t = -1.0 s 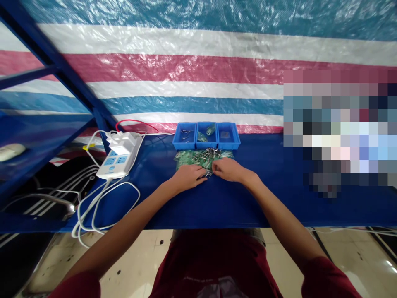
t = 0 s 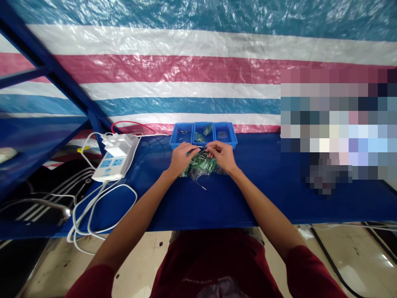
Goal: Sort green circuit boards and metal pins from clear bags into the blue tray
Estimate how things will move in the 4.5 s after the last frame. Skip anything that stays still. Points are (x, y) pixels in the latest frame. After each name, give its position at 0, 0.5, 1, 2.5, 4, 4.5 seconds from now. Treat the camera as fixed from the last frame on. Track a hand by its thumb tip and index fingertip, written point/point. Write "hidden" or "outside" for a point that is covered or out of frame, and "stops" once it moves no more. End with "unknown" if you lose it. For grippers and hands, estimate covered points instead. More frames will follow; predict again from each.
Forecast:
small metal pin: (203, 148) (202, 149) (199, 145) (184, 134) hidden hidden
small metal pin: hidden hidden hidden hidden (201, 148) (193, 143)
left hand: (200, 150)/(200, 150) (199, 150)/(199, 152) (196, 146)/(198, 145) (183, 137)/(181, 134) (197, 147)/(197, 147) (193, 145)/(193, 144)
right hand: (208, 148)/(205, 148) (205, 149)/(204, 151) (205, 147)/(205, 155) (203, 174)/(208, 175) (202, 149)/(202, 155) (206, 146)/(206, 155)

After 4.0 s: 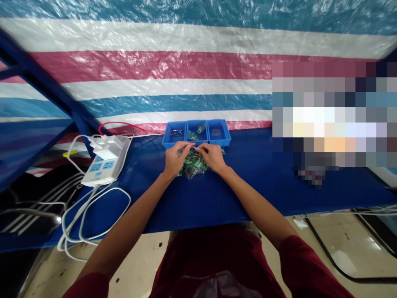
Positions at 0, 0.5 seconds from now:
small metal pin: (195, 147) (186, 142)

